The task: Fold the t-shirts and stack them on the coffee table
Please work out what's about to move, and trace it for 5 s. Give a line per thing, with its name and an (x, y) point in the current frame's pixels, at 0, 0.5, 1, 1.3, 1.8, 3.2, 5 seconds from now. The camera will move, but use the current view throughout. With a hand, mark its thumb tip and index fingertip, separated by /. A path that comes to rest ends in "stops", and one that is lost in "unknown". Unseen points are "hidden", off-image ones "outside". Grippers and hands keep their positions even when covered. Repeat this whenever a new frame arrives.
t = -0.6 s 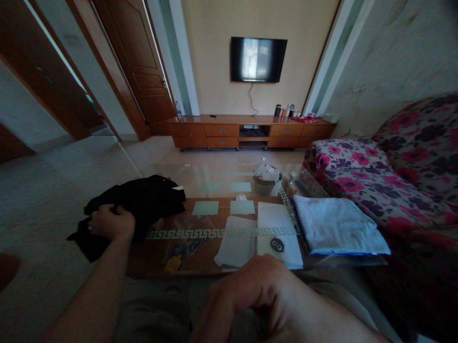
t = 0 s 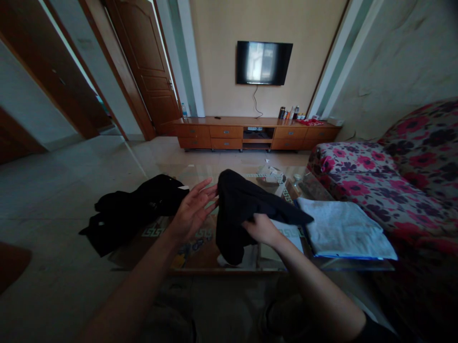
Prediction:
black t-shirt with patterned band and chest pocket: (243, 207) (246, 219) (245, 236) (245, 239) (245, 238) (227, 246) (233, 252)
left hand: (208, 197)/(210, 185) (234, 236)/(232, 216) (228, 208)/(235, 210) (241, 223)/(238, 214) (224, 212)/(225, 210) (186, 201)/(193, 197) (45, 156)/(72, 151)
right hand: (238, 219)/(237, 210) (265, 195)/(259, 199) (259, 221)/(265, 223) (259, 206)/(259, 213) (271, 195)/(267, 196) (283, 197)/(270, 192) (403, 187)/(390, 187)

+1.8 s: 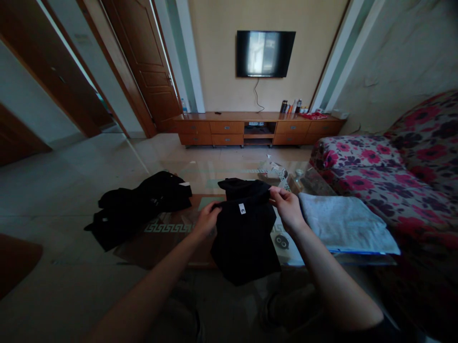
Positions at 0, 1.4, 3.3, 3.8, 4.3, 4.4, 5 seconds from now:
black t-shirt with patterned band and chest pocket: (245, 233) (226, 237) (230, 242) (229, 250) (235, 228) (235, 241) (231, 244)
left hand: (224, 208)/(225, 206) (184, 197)/(191, 193) (36, 152)/(65, 147) outside (3, 162)/(31, 160) (28, 176)/(46, 180) (24, 175)/(40, 182)
right hand: (270, 190)/(267, 191) (282, 192)/(269, 187) (409, 180)/(395, 180) (436, 158)/(414, 161) unknown

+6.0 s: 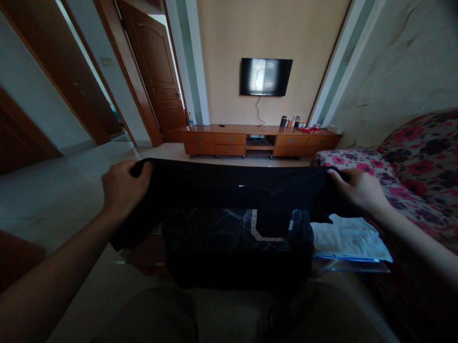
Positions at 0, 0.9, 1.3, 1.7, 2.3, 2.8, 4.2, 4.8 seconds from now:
black t-shirt with patterned band and chest pocket: (238, 225) (238, 235) (239, 235) (239, 230) (235, 230) (235, 230) (234, 233) (240, 233)
left hand: (151, 165)/(146, 172) (204, 188)/(198, 186) (219, 197)/(219, 199) (220, 195)/(218, 188) (209, 195)/(209, 193) (174, 209)/(163, 210) (172, 201)/(173, 194) (210, 216)/(224, 206)
right hand: (329, 173)/(339, 184) (280, 190)/(286, 190) (258, 198)/(258, 198) (258, 196)/(257, 189) (257, 199)/(260, 195) (259, 220)/(261, 213) (259, 226)/(258, 217) (258, 227)/(258, 218)

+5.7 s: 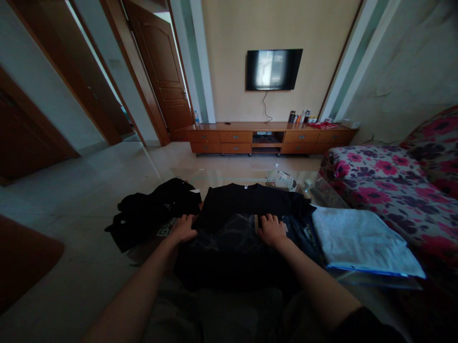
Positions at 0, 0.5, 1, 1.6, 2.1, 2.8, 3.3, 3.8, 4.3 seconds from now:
left hand: (194, 230)/(194, 219) (192, 222)/(195, 220) (190, 228)/(197, 221) (205, 227)/(207, 215) (216, 202)/(212, 195) (217, 198)/(212, 189) (220, 202)/(215, 194) stops
right hand: (259, 229)/(261, 221) (230, 224)/(229, 213) (230, 223)/(230, 213) (230, 223)/(230, 212) (230, 224)/(230, 213) (247, 210)/(247, 202) (306, 208)/(315, 208) (318, 209)/(319, 203) (322, 210)/(327, 204)

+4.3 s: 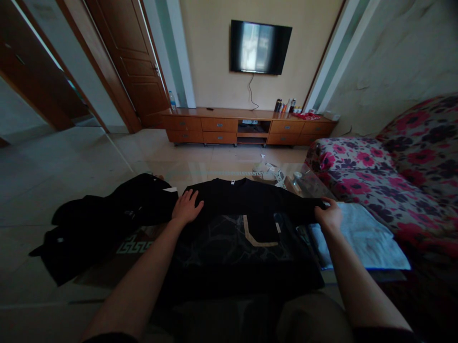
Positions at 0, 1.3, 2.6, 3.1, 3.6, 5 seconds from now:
right hand: (318, 208)/(322, 200) (278, 216)/(267, 204) (285, 220)/(285, 212) (265, 218)/(265, 205) (266, 226)/(266, 208) (264, 204)/(267, 196)

